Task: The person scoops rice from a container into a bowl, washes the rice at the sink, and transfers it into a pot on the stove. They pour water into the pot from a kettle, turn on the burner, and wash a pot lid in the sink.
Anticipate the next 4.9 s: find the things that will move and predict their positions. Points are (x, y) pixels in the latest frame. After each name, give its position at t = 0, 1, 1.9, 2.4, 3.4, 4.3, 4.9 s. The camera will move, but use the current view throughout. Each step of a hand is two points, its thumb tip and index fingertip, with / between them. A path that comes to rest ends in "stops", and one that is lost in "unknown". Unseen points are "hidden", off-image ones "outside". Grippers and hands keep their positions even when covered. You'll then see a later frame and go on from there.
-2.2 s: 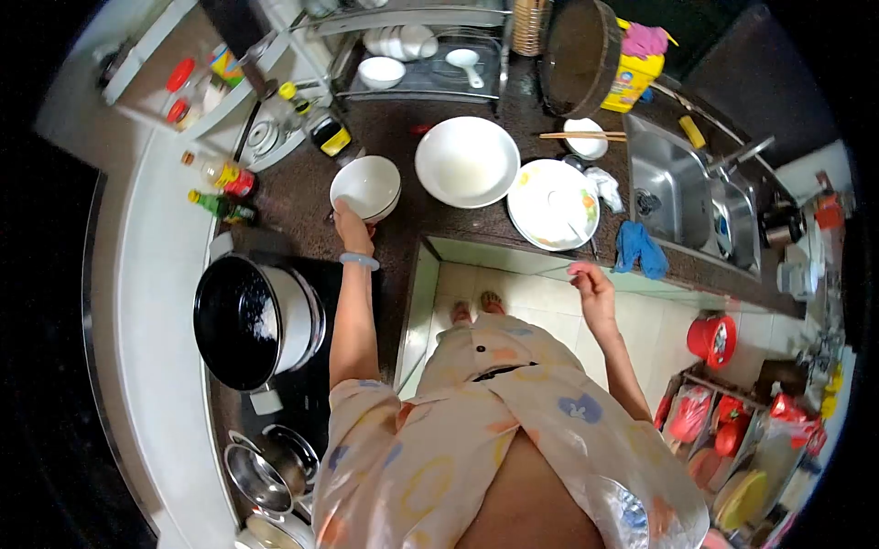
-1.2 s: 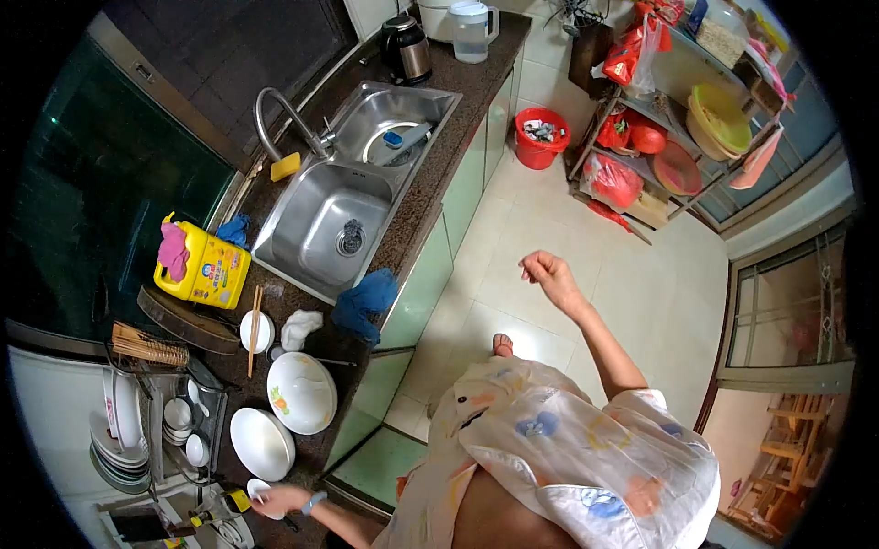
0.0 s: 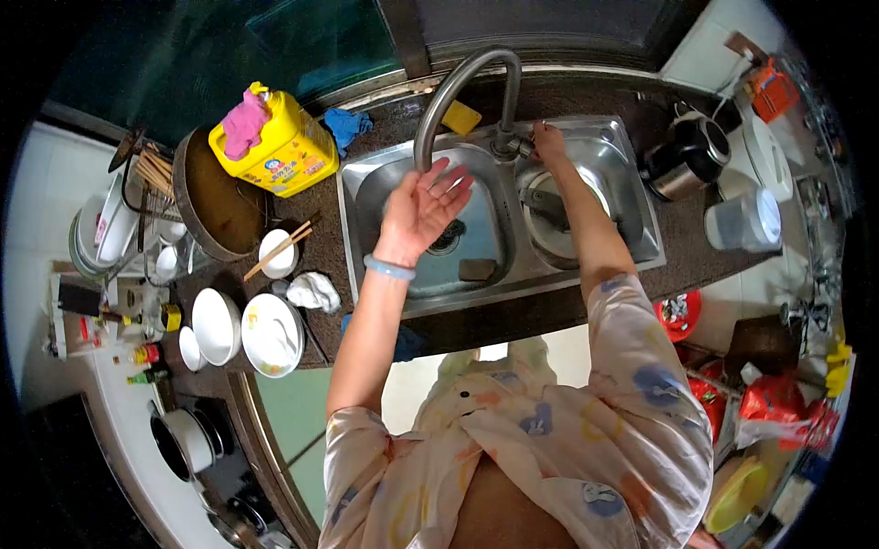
steel and black electric kettle: (684, 156) (684, 156) (684, 156) (684, 156) (684, 156) (600, 199) (221, 417)
metal faucet lever: (536, 139) (544, 136) (541, 138) (549, 126) (549, 126) hidden hidden
left hand: (417, 168)/(449, 163) (413, 169)/(435, 164) (425, 156)/(435, 166) (495, 230)/(481, 178) (545, 247)/(544, 234) (426, 404)/(421, 392) (340, 510)/(334, 505)
right hand: (533, 120)/(533, 137) (404, 189)/(400, 179) (537, 144)/(550, 139) (513, 138)/(529, 111) (702, 179)/(694, 176) (737, 260)/(704, 276) (188, 469)/(221, 477)

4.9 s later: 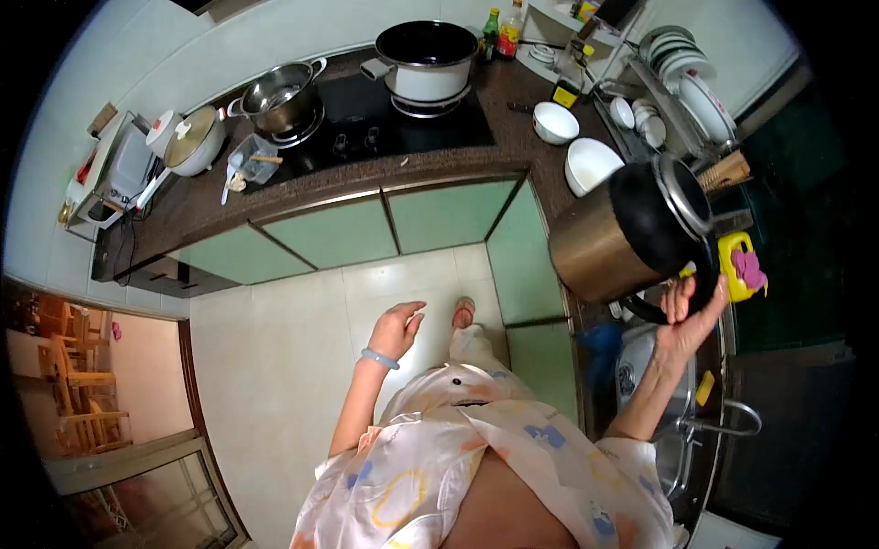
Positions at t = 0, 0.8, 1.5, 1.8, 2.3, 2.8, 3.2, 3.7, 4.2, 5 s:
steel and black electric kettle: (632, 231) (504, 41) (494, 38) (497, 34) (498, 32) (491, 28) (487, 24) (484, 22) (472, 15) (454, 15)
left hand: (421, 317)/(424, 307) (364, 133)/(359, 138) (377, 132)/(369, 144) (376, 130)/(372, 147) (374, 132)/(377, 145) stops
right hand: (727, 279)/(692, 294) outside/(529, 13) outside/(512, 7) outside/(513, 6) outside/(510, 6) outside/(502, 1) outside outside outside (402, 1)/outside

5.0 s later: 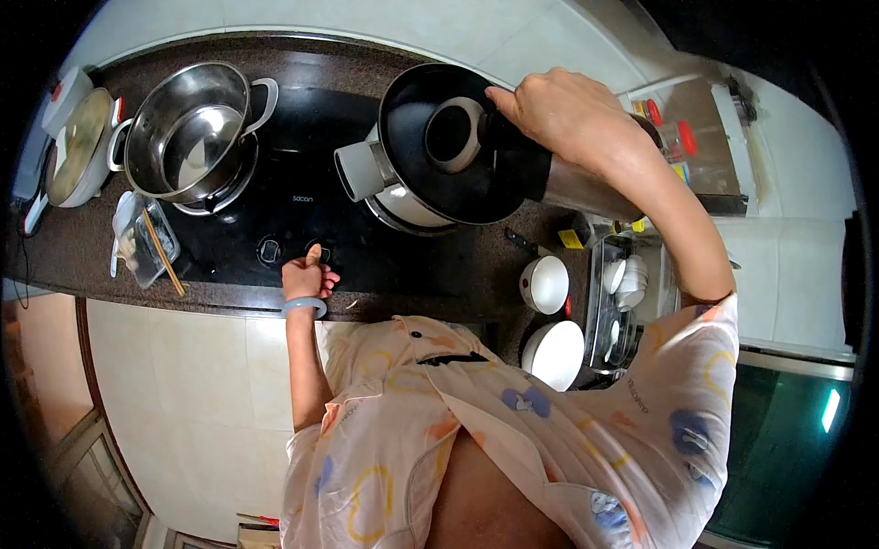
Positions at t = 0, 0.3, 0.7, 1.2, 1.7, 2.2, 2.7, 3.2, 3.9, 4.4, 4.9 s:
steel and black electric kettle: (552, 167) (551, 177) (598, 220) (566, 326) (526, 315) (531, 289) stops
left hand: (317, 242)/(325, 270) (319, 242)/(325, 269) (321, 242)/(326, 267) (316, 235)/(321, 258) (313, 234)/(321, 257) (311, 233)/(321, 256) (312, 235)/(324, 258) (319, 243)/(324, 254) (301, 363)/(320, 362) (263, 460)/(266, 461) (263, 426)/(265, 424)
right hand: (491, 89)/(546, 119) (505, 99)/(542, 120) (673, 182)/(678, 160) (647, 368)/(609, 367) (576, 362)/(546, 363) (578, 334)/(557, 336) (567, 363)/(575, 362) (320, 273)/(313, 260) (316, 263)/(310, 249) (315, 266)/(305, 251) (339, 354)/(327, 339)

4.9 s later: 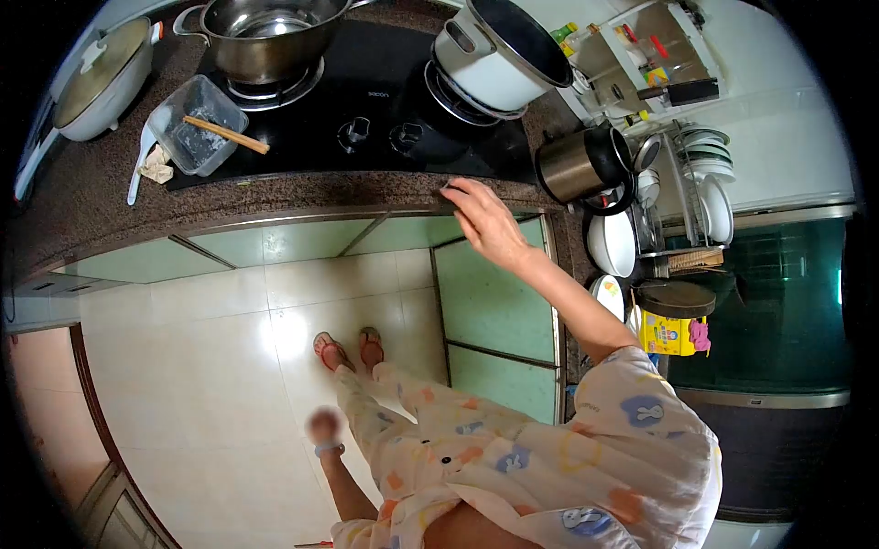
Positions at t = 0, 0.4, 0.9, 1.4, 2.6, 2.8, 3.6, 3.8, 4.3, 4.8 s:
glass pot lid with blue knob: hidden hidden hidden (636, 484) (597, 473) (598, 473) (660, 474) (669, 456) (662, 437) (658, 437)
left hand: (322, 411)/(322, 410) (335, 429)/(335, 426) (312, 349)/(312, 355) (425, 328)/(425, 325) (598, 426)/(595, 425) (598, 442)/(597, 440) (645, 436)/(634, 437) (649, 424)/(642, 422) (640, 411)/(639, 406) (638, 409)/(638, 406)
right hand: (462, 212)/(450, 191) (491, 288)/(478, 273) (537, 379)/(534, 363) (569, 456)/(571, 447) (586, 468)/(585, 477) (588, 466)/(588, 474) (638, 470)/(645, 467) (644, 448)/(654, 441) (644, 451)/(640, 451) (634, 448)/(632, 455)

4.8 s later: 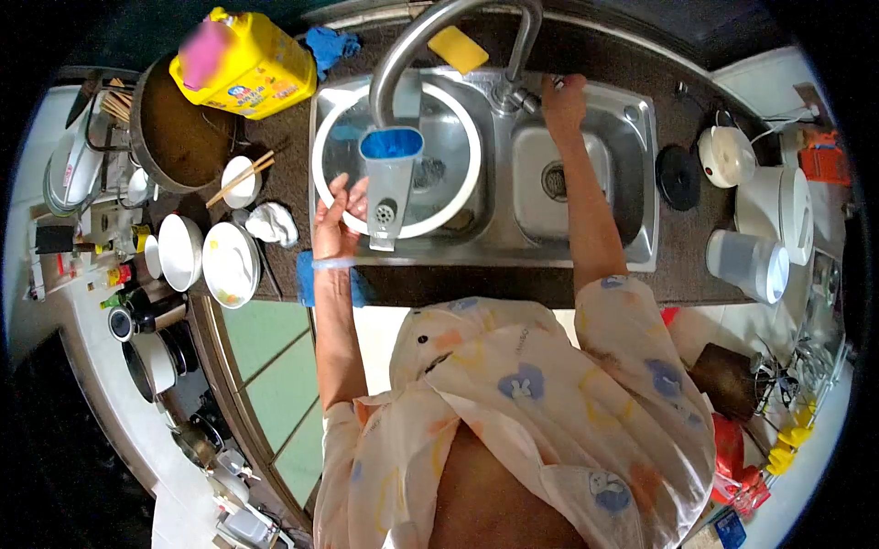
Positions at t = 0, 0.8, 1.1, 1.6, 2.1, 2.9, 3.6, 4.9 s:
glass pot lid with blue knob: (397, 155) (376, 147) (358, 138) (348, 139) (364, 136) (365, 138) (374, 143) (362, 142)
small grey-white scrub cloth: (459, 220) (459, 220) (434, 208) (448, 183) (400, 157) (411, 148) (364, 177) (397, 174)
left hand: (340, 194)/(344, 178) (334, 192)/(336, 175) (326, 193)/(325, 176) (329, 190)/(326, 175) (351, 181)/(347, 165) (351, 184)/(344, 168) (351, 181)/(348, 168) (360, 174)/(349, 165)
right hand: (546, 76)/(571, 78) (477, 154)/(481, 148) (428, 214)/(423, 206) (448, 196)/(444, 187) (390, 161)/(405, 149) (398, 154)/(409, 148) (381, 182)/(370, 170) (393, 182)/(407, 167)

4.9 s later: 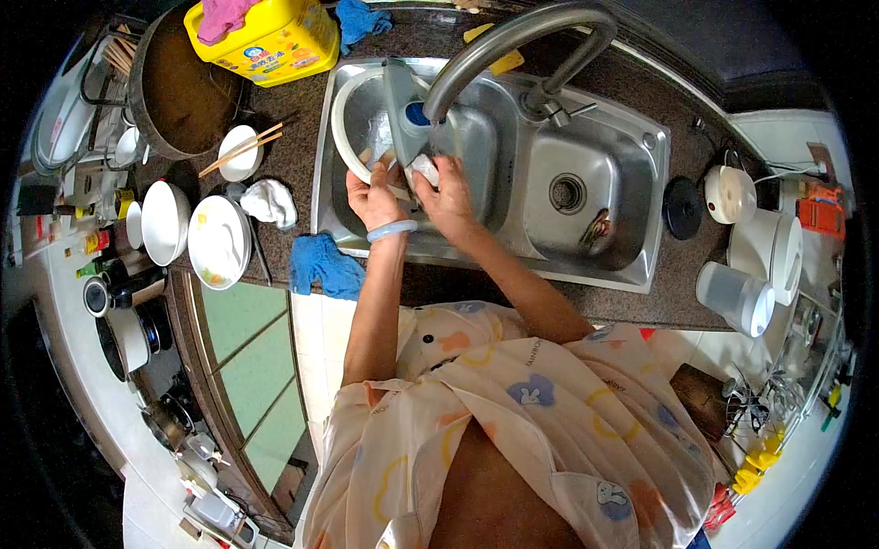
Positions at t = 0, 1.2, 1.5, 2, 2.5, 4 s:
small grey-white scrub cloth: (424, 169) (434, 165) (440, 169) (427, 186) (438, 173) (430, 152)
left hand: (379, 162)/(367, 151) (365, 161)/(362, 146) (358, 168)/(354, 156) (359, 170)/(352, 158) (352, 177)/(346, 161) (352, 196)/(350, 180)
right hand: (414, 175)/(430, 161) (420, 165)/(434, 158) (438, 155)/(442, 145) (422, 190)/(434, 183) (429, 180)/(435, 168) (439, 160)/(442, 155)

